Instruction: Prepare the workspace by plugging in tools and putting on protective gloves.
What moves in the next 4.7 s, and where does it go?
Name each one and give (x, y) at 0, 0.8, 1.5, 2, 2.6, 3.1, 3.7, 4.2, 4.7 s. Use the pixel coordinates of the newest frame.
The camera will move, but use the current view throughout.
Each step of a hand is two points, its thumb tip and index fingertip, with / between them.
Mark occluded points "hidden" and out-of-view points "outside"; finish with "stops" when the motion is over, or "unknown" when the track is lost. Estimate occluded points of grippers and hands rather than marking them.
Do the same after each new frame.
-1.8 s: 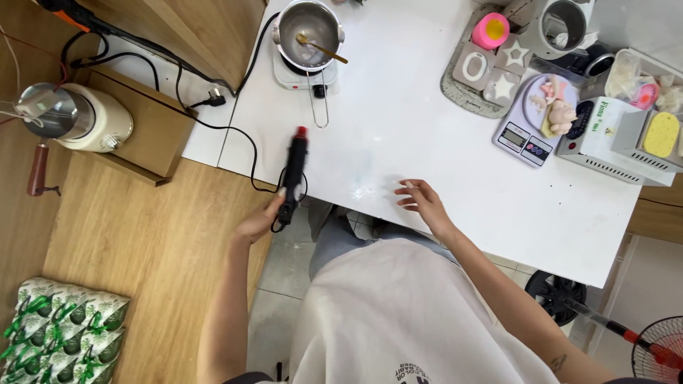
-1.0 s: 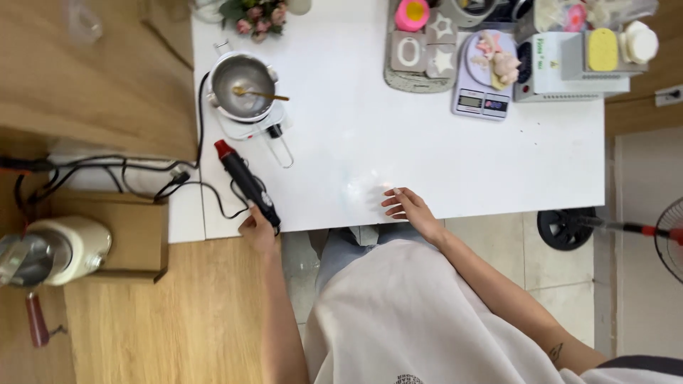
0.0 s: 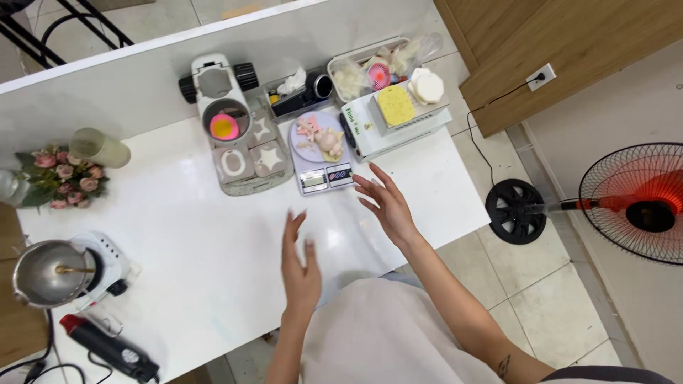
crumpled cream and clear glove bundle: (403, 57) (404, 58) (362, 179) (257, 278) (264, 241) (189, 273) (189, 273) (189, 273) hidden
cream latex glove: (350, 78) (350, 78) (350, 78) (351, 77) (339, 102) (302, 239) (257, 250) (257, 247) (286, 228)
clear plastic glove: (353, 78) (353, 78) (353, 78) (352, 76) (337, 111) (305, 247) (254, 246) (256, 244) (285, 233)
white latex glove: hidden hidden hidden hidden (336, 70) (293, 211) (347, 129) (357, 79) (357, 79)
left hand: (308, 240)/(293, 212) (295, 259)/(281, 245) (355, 204)/(315, 170) (252, 290)/(231, 283) (276, 252)/(226, 252) (288, 250)/(271, 225) (247, 270)/(245, 255) (248, 267)/(247, 253) (269, 242)/(262, 234)
right hand: (380, 178)/(365, 172) (423, 51)/(406, 46) (368, 197)/(358, 188) (351, 74)/(360, 52) (347, 99)/(352, 88) (343, 207)/(318, 230) (358, 117)/(364, 114) (363, 102)/(361, 95) (306, 250)/(299, 216)

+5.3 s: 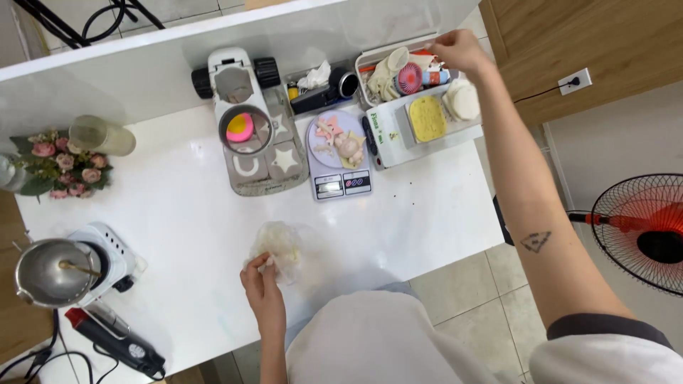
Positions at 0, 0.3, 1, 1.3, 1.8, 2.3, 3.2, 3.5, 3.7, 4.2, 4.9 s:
cream latex glove: (280, 247) (288, 227) (291, 215) (287, 216) (286, 213) (278, 208) (278, 229) (269, 277) (255, 348) outside outside
clear plastic glove: (279, 246) (288, 225) (291, 216) (286, 216) (285, 213) (279, 210) (280, 232) (271, 285) (259, 352) outside outside
white latex glove: (387, 73) (383, 71) (410, 45) (383, 68) (381, 86) (368, 71) stops
crumpled white tissue: (315, 76) (315, 76) (315, 76) (315, 76) (315, 76) (321, 70) (385, 69) (385, 118) (345, 194) (290, 349) hidden
left hand: (269, 263)/(271, 255) (277, 246)/(278, 243) (280, 235)/(281, 233) (278, 235)/(279, 233) (278, 235)/(280, 234) (291, 232)/(280, 224) (291, 248)/(281, 239) (289, 286)/(276, 278) (285, 342)/(271, 341) outside outside
right hand: (429, 46)/(434, 46) (386, 64)/(407, 46) (428, 25)/(428, 17) (391, 56)/(393, 39) (380, 90)/(377, 77) (324, 73)/(329, 65) (393, 69)/(383, 68) (390, 116)/(379, 109) (353, 192)/(339, 183) (292, 342)/(286, 346) (243, 334)/(231, 326)

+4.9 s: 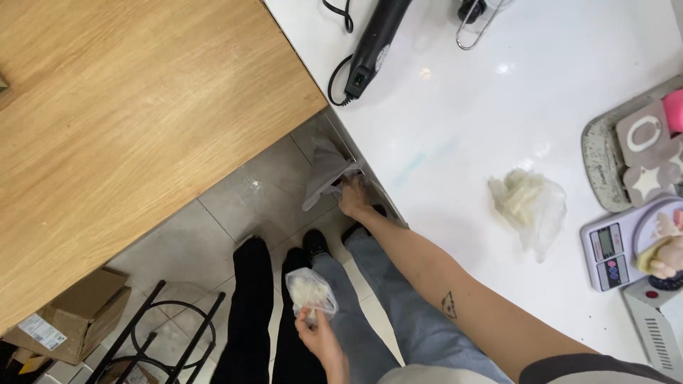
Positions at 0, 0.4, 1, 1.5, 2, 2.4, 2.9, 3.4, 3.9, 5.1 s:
cream latex glove: (309, 291) (312, 276) (345, 264) outside outside outside outside outside outside outside
clear plastic glove: (311, 294) (312, 278) (349, 270) outside outside outside outside outside outside outside
left hand: (318, 306)/(308, 306) (318, 291)/(308, 289) (348, 294)/(333, 278) outside outside outside outside outside outside outside
right hand: (340, 196)/(343, 177) (341, 206)/(338, 180) (374, 233)/(353, 236) outside outside outside outside outside outside/(676, 312) outside

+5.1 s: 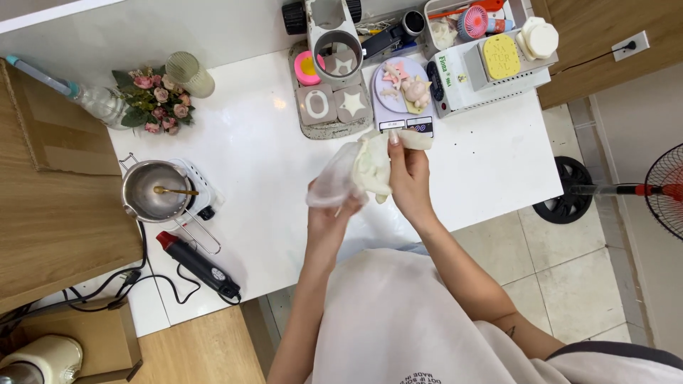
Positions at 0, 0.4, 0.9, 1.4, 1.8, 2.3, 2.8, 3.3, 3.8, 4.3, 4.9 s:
cream latex glove: (377, 162) (355, 177) (355, 184) (340, 210) (337, 203) (349, 182) (349, 166) (356, 161) (437, 116) (405, 159) (354, 179)
clear plastic glove: (333, 179) (312, 176) (313, 189) (312, 193) (300, 197) (305, 192) (312, 181) (311, 172) (269, 180) (331, 182) (297, 166)
left hand: (353, 193)/(337, 172) (305, 187)/(302, 177) (295, 194)/(306, 194) (313, 206)/(306, 195) (281, 201)/(285, 186) (276, 209)/(280, 194) (290, 201)/(293, 188) (280, 199)/(282, 187) (225, 211)/(225, 202) (291, 171)/(276, 168) (354, 196)/(351, 179)
right hand: (395, 137)/(385, 142) (382, 149)/(389, 149) (378, 155)/(376, 156) (344, 210)/(335, 186) (349, 209)/(340, 175) (365, 167)/(356, 168) (375, 145)/(366, 148) (378, 135)/(379, 143) (462, 106)/(455, 117) (442, 120)/(431, 132) (390, 172)/(357, 164)

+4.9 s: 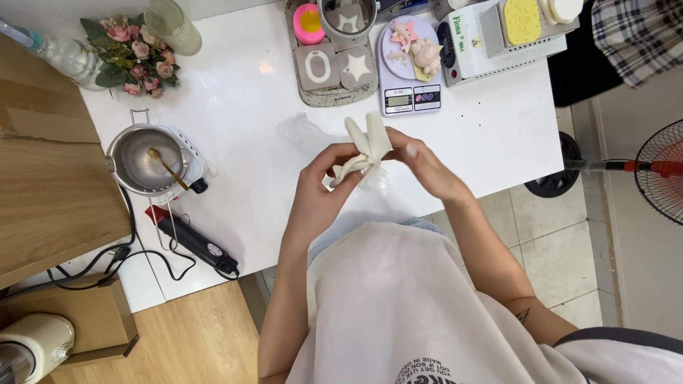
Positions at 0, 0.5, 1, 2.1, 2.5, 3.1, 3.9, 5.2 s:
cream latex glove: (364, 151) (360, 173) (356, 152) (368, 147) (375, 156) (361, 161) (375, 180) (410, 152)
clear plastic glove: (309, 137) (362, 107) (440, 92) stops
left hand: (362, 170)/(360, 151) (350, 161)/(356, 157) (336, 153)/(334, 159) (357, 160)/(357, 148) (362, 167)/(358, 153) (353, 159)/(355, 146) (362, 178)/(361, 161) (379, 162)/(380, 155)
right hand: (407, 145)/(368, 135) (374, 134)/(358, 135) (371, 123)/(372, 129) (368, 136)/(377, 129) (387, 129)/(396, 116) (366, 170)/(371, 167) (376, 166)/(386, 162) (430, 114)/(442, 113)

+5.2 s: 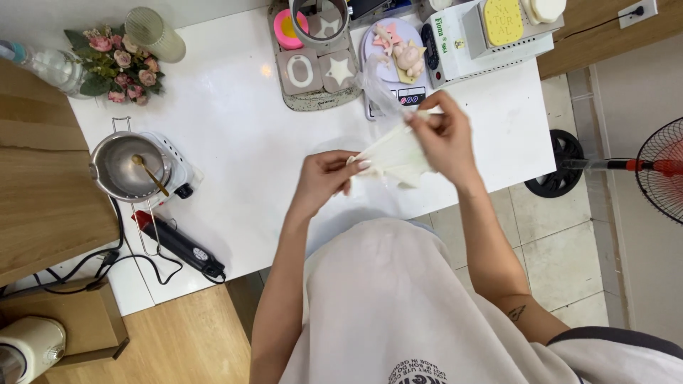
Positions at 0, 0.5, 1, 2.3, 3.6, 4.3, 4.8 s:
cream latex glove: (393, 155) (395, 161) (367, 165) (326, 196) stops
clear plastic glove: (381, 91) (381, 91) (381, 91) (345, 107) (205, 163) (136, 215) hidden
left hand: (362, 165)/(364, 159) (388, 156)/(389, 131) (323, 171)/(334, 175) (332, 159)/(319, 159) (236, 128)/(271, 95) (192, 100)/(243, 38) (165, 114)/(237, 25)
right hand: (409, 116)/(420, 115) (388, 133)/(398, 130) (393, 135)/(403, 135) (363, 120)/(360, 113) (304, 199)/(309, 201) (296, 217)/(300, 220) (302, 249)/(307, 253)

